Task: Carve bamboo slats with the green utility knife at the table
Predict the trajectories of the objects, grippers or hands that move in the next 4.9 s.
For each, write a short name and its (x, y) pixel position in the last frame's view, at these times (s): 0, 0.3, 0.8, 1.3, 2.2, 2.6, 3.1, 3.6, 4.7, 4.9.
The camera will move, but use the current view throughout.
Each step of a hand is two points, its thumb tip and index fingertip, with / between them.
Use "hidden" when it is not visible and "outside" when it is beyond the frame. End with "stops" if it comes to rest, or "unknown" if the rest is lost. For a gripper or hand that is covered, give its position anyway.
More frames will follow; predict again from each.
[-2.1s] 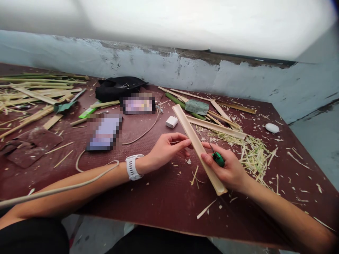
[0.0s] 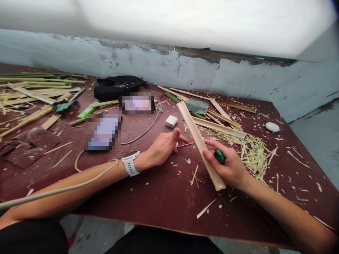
split bamboo slat: (201, 145) (202, 141) (189, 140) (210, 139) (214, 126) (206, 122) (206, 122) (207, 124) (182, 139) (182, 152)
green utility knife: (219, 156) (220, 156) (214, 161) (219, 154) (263, 129) (263, 129) (259, 128) (259, 128) (224, 152) (229, 144)
left hand: (180, 130)/(188, 145) (194, 152)/(197, 141) (196, 147)/(195, 147) (196, 149)/(202, 149) (186, 136)/(182, 143) (177, 128)/(172, 125) (178, 132)/(173, 125) (177, 129)/(171, 124) (181, 132)/(183, 130) (190, 143)/(188, 147)
right hand: (205, 154)/(201, 143) (205, 153)/(204, 137) (200, 163)/(195, 145) (206, 152)/(205, 142) (248, 119)/(254, 115) (250, 116)/(251, 118) (244, 117)/(249, 116) (246, 118)/(246, 117) (208, 154)/(214, 157) (212, 145)/(216, 141)

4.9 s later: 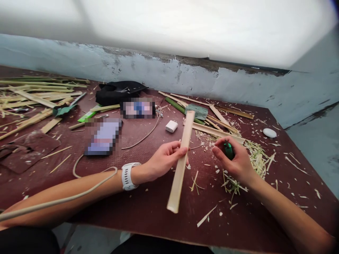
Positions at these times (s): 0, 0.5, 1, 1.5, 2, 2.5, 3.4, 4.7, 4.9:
split bamboo slat: (182, 158) (198, 163) (208, 148) (213, 141) (209, 130) (218, 134) (205, 145) (183, 160) (184, 160)
green utility knife: (228, 150) (246, 142) (251, 138) (237, 143) (218, 148) (215, 157) (242, 142) (220, 153) (215, 157)
left hand: (191, 149)/(188, 153) (198, 170)/(194, 177) (192, 158)/(185, 171) (192, 159)/(188, 170) (190, 154)/(192, 155) (191, 158)/(198, 158) (192, 154)/(192, 153) (190, 153)/(200, 151) (190, 152)/(201, 152)
right hand: (211, 151)/(216, 147) (230, 135)/(231, 128) (237, 130)/(243, 127) (217, 143)/(241, 119) (213, 152)/(214, 152) (210, 160)/(211, 161) (223, 142)/(228, 129) (212, 159)/(210, 150) (208, 160)/(209, 161)

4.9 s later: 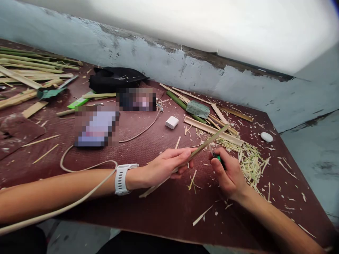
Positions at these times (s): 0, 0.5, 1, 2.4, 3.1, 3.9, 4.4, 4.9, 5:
split bamboo slat: (186, 160) (193, 161) (194, 162) (196, 156) (200, 156) (197, 156) (192, 151) (186, 159) (185, 159)
green utility knife: (218, 159) (212, 166) (211, 167) (212, 162) (213, 164) (211, 163) (211, 151) (240, 137) (246, 134)
left hand: (194, 153)/(204, 152) (195, 159)/(204, 158) (196, 159)/(197, 169) (195, 166)/(206, 155) (196, 169)/(207, 157) (196, 165)/(205, 157) (198, 154)/(202, 148) (194, 160)/(198, 163) (195, 159)/(199, 160)
right hand: (211, 161)/(211, 162) (204, 167)/(202, 165) (202, 167)/(203, 168) (203, 164)/(208, 171) (204, 166)/(208, 173) (202, 164)/(204, 168) (201, 151)/(209, 155) unknown

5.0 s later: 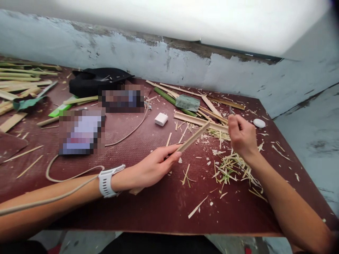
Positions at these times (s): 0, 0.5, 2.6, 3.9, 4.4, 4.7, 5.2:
split bamboo slat: (174, 155) (184, 151) (170, 150) (173, 145) (172, 145) stops
green utility knife: (235, 122) (201, 156) (205, 131) (198, 142) stops
left hand: (183, 154)/(189, 154) (184, 159)/(193, 149) (178, 144)/(175, 146) (178, 146)/(182, 143) (176, 144)/(176, 153) (176, 144)/(176, 152) (177, 142)/(177, 149)
right hand: (230, 119)/(231, 132) (191, 156)/(199, 162) (204, 138)/(198, 131) (199, 150)/(194, 140) stops

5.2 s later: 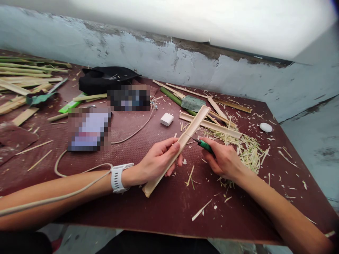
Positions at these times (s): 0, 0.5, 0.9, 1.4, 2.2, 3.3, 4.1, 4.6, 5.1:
split bamboo slat: (179, 149) (184, 147) (193, 148) (194, 152) (185, 149) (191, 170) (186, 157) (192, 157) (186, 156)
green utility knife: (204, 145) (205, 150) (208, 156) (208, 161) (208, 141) (252, 122) (214, 153) (212, 161) (208, 155)
left hand: (184, 144)/(183, 151) (186, 148)/(184, 154) (188, 157)/(189, 162) (190, 161)/(193, 165) (191, 146)/(191, 152) (197, 169)/(194, 177) (187, 156)/(192, 158) (191, 160)/(196, 156) (190, 154)/(193, 156)
right hand: (204, 152)/(199, 140) (205, 155)/(201, 150) (203, 161)/(198, 154) (201, 165)/(204, 167) (204, 139)/(207, 140) (251, 116)/(248, 124) (207, 155)/(211, 160) (205, 166)/(211, 169) (198, 159)/(206, 161)

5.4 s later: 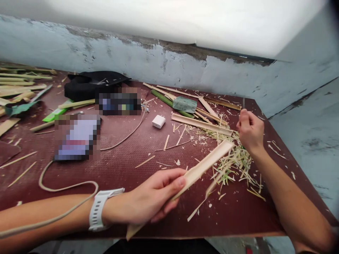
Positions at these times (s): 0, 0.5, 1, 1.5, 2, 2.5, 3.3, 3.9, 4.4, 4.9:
split bamboo slat: (185, 183) (178, 160) (180, 159) (176, 157) (176, 162) (179, 162) (179, 162) (174, 158) (172, 152) (173, 160)
green utility knife: (244, 116) (205, 151) (202, 159) (205, 143) (220, 136) (202, 157) (201, 161) (207, 142) (205, 136) (239, 124)
left hand: (187, 172)/(189, 177) (181, 157)/(186, 158) (181, 159)/(187, 157) (181, 155)/(183, 159) (181, 158)/(185, 159) (180, 160)/(184, 160) (179, 161)/(186, 161) (179, 151)/(184, 153) (179, 145)/(181, 151) (179, 154)/(180, 161)
right hand: (238, 114)/(235, 128) (199, 154)/(210, 160) (193, 163)/(201, 166) (203, 139)/(211, 145) (211, 138)/(218, 148) (194, 161)/(203, 164) (193, 165)/(202, 168) (197, 144)/(207, 150) (195, 139)/(205, 143) (242, 114)/(237, 126)

